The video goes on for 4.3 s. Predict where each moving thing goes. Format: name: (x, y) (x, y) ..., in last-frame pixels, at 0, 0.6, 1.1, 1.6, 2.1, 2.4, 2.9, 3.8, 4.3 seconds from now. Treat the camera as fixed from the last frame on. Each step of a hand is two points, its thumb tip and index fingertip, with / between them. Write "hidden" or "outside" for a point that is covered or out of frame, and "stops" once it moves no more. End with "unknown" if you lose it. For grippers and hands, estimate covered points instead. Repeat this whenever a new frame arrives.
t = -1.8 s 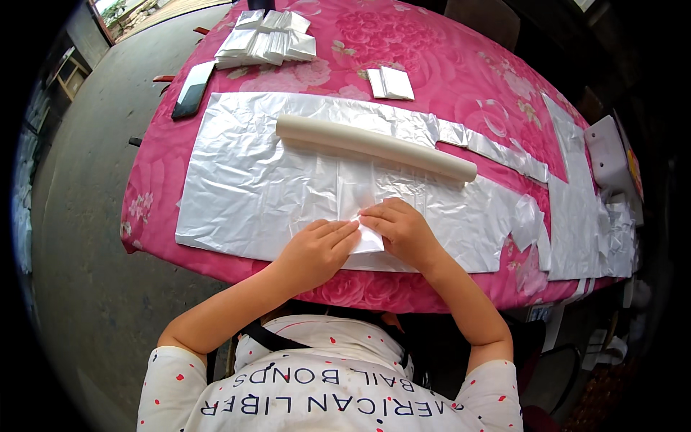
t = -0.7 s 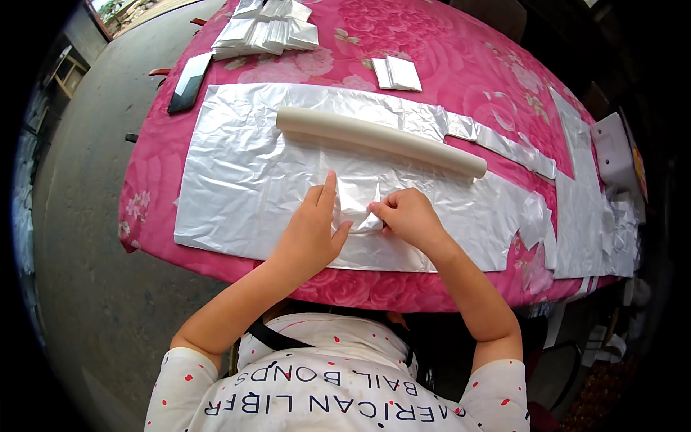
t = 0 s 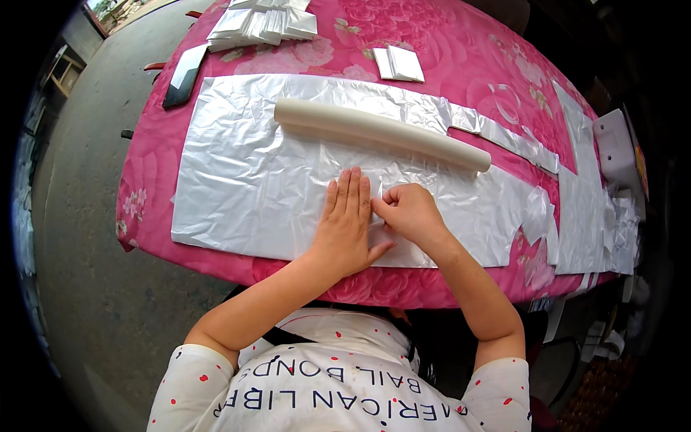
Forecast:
white plastic tube: (384, 131) (384, 131) (384, 131) (384, 131) (384, 131) (384, 131) (386, 167) (432, 209) (447, 213)
translucent plastic bag: (365, 199) (364, 201) (341, 183) (280, 316) (415, 61) (411, 68) (418, 66) stops
translucent plastic bag: (308, 170) (308, 170) (308, 170) (308, 170) (308, 170) (308, 170) (308, 170) (422, 190) (466, 196)
left hand: (388, 241)/(363, 179) (387, 239)/(363, 176) (311, 300)/(322, 287) (293, 316)/(291, 305) (294, 288)/(293, 268) (297, 284)/(298, 265) (356, 270)/(359, 222) (422, 266)/(432, 224) (444, 254)/(446, 212)
right hand: (375, 204)/(384, 215) (397, 225)/(405, 213) (327, 209)/(330, 170) (293, 308)/(286, 286) (415, 67)/(414, 70) (413, 75)/(431, 69) (419, 236)/(425, 203) (539, 217)/(543, 211) (478, 238)/(481, 226)

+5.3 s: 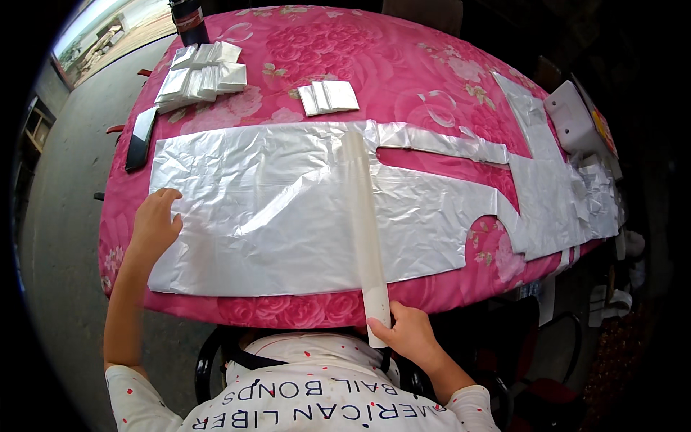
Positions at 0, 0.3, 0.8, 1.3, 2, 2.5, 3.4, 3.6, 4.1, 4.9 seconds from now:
white plastic tube: (366, 235) (370, 238) (367, 235) (371, 235) (371, 235) (370, 237) (229, 233) (203, 238) (169, 230) (223, 216)
translucent plastic bag: (275, 216) (270, 218) (272, 213) (298, 201) (268, 206) (260, 205) (209, 216) (191, 221) (164, 212) (224, 180)
left hand: (182, 218)/(184, 203) (343, 243)/(350, 210) (352, 249)/(347, 210) (352, 251)/(349, 212) (359, 248)/(357, 210) (328, 166)/(335, 154) (164, 227)/(181, 219) (151, 284)/(158, 267) (188, 320)/(164, 292) (214, 332)/(249, 317)
right hand: (368, 322)/(382, 315) (370, 323)/(384, 317) (369, 257)/(383, 253) (419, 117)/(410, 112) (183, 223)/(183, 191) (340, 250)/(337, 213) (224, 315)/(212, 298) (209, 264)/(197, 236) (144, 240)/(135, 207) (190, 184)/(204, 158)

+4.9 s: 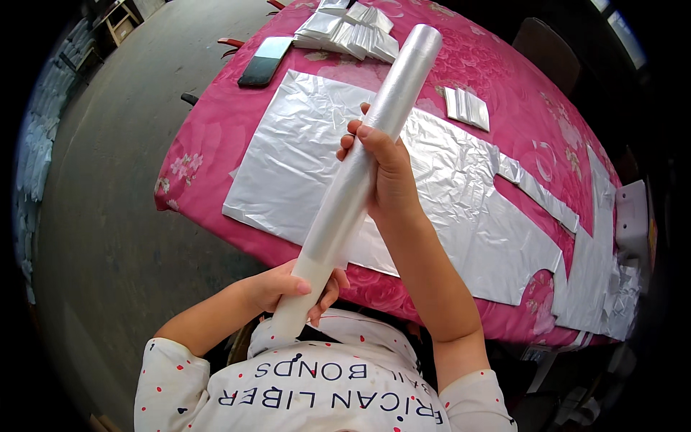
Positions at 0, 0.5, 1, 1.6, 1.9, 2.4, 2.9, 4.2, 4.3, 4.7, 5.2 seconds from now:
white plastic tube: (362, 173) (362, 208) (342, 259) (342, 263) (331, 279) (354, 333) (405, 219) (429, 239) (434, 208) (454, 159) (455, 159)
translucent plastic bag: (376, 140) (386, 178) (369, 230) (374, 235) (425, 213) (438, 219) (431, 205) (429, 218) (426, 227) (428, 224) (426, 238)
left hand: (311, 285)/(341, 280) (333, 269)/(334, 269) (313, 299)/(317, 305) (317, 307)/(320, 306) (299, 321)/(302, 314) (277, 323)/(299, 298) (391, 302)/(420, 270) (377, 323)/(413, 296) (375, 320)/(412, 296) (379, 291)/(407, 288) (392, 273)/(419, 257)
right hand: (361, 129)/(363, 110) (369, 175)/(380, 163) (438, 169)/(432, 178) (431, 189)/(428, 194) (489, 168)/(486, 172) (495, 160)/(491, 162) (462, 146)/(460, 145) (460, 256)/(451, 231) (464, 229)/(456, 203) (467, 197)/(461, 169) (428, 268)/(423, 248)

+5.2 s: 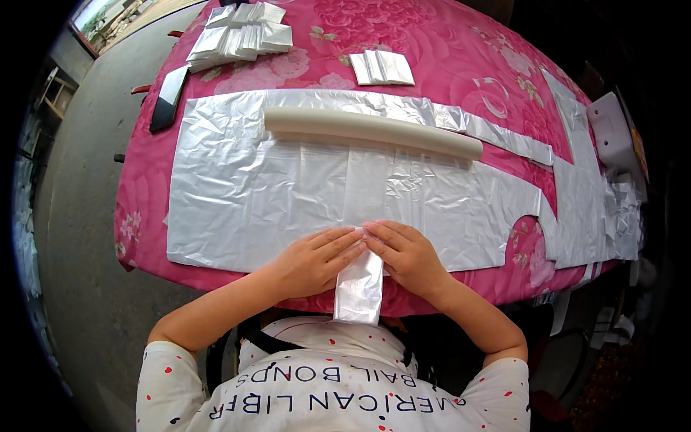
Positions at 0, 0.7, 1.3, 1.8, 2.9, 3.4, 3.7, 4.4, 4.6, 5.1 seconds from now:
translucent plastic bag: (363, 227) (371, 180) (368, 183) (371, 224) (367, 203) (365, 206) (353, 205) (273, 298) (279, 295) (299, 230)
left hand: (343, 271)/(364, 248) (366, 255)/(368, 206) (357, 238)/(363, 201) (348, 258)/(365, 238) (363, 222)/(355, 172) (376, 234)/(354, 172) (309, 282)/(319, 265) (278, 313)/(276, 300) (291, 308)/(294, 289) (281, 288)/(285, 277)
right hand: (382, 254)/(367, 237) (376, 206)/(382, 218) (380, 220)/(370, 189) (386, 229)/(368, 216) (373, 207)/(381, 220) (389, 225)/(398, 209) (352, 209)/(352, 182) (291, 309)/(259, 266) (305, 298)/(282, 261) (342, 228)/(330, 200)

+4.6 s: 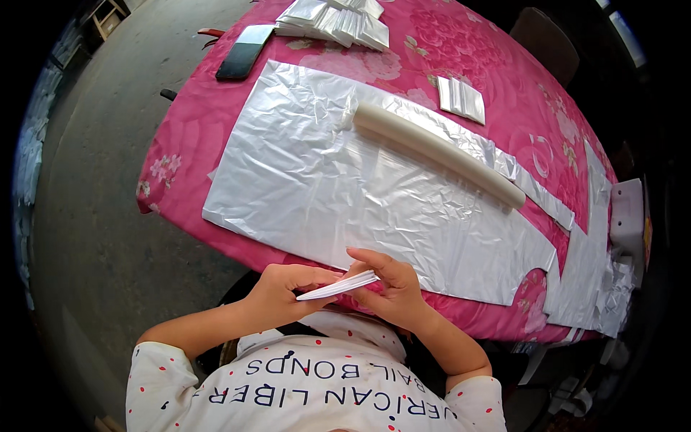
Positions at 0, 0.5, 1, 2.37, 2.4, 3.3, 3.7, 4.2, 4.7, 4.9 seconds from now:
white plastic tube: (445, 152) (445, 152) (445, 152) (455, 235) (456, 236) (459, 241) (450, 245) (455, 246) (466, 244) (466, 250)
translucent plastic bag: (339, 285) (378, 230) (473, 108) (485, 110) stops
translucent plastic bag: (362, 184) (362, 184) (362, 184) (432, 214) (432, 215) (370, 192) (366, 189) (384, 188) (384, 188) (399, 187)
left hand: (330, 298)/(339, 281) (322, 276)/(329, 267) (325, 298)/(331, 288) (437, 282)/(455, 241) (438, 283)/(455, 242) (315, 186)/(317, 187) (306, 168)/(314, 147) (440, 256)/(452, 222) (439, 253)/(446, 219) (439, 253)/(447, 219)
right hand: (349, 292)/(344, 252) (402, 235)/(405, 209) (479, 117)/(487, 116) (547, 274)/(548, 270) (547, 274)/(549, 271) (421, 320)/(446, 314) (416, 329)/(428, 329) (425, 326)/(436, 326) (480, 157)/(461, 171) (518, 158)/(508, 152)

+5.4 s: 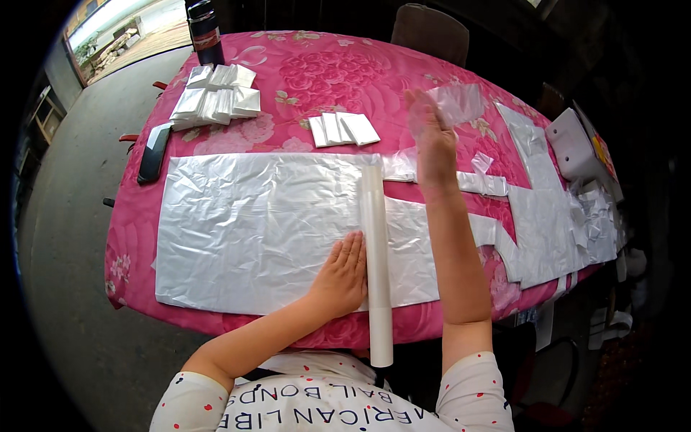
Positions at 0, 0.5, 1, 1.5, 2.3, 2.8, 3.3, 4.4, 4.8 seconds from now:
white plastic tube: (378, 262) (378, 262) (378, 262) (378, 262) (378, 262) (278, 262) (198, 258) (220, 249) (248, 255)
translucent plastic bag: (302, 232) (285, 226) (265, 227) (265, 229) (280, 231) (284, 229) (219, 227) (256, 203) (266, 216)
left hand: (366, 276)/(364, 244) (371, 276)/(370, 244) (289, 277)/(282, 241) (236, 257)/(218, 228) (332, 165)/(352, 183) (202, 208)/(230, 211) (188, 331)/(179, 310) (206, 356)/(250, 344) (242, 314)/(249, 302)
right hand: (423, 110)/(412, 96) (183, 257)/(179, 223) (269, 210)/(276, 196) (288, 179)/(292, 184) (395, 277)/(395, 248) (256, 328)/(231, 303) (197, 268)/(182, 241) (215, 220)/(220, 205) (227, 256)/(242, 237)

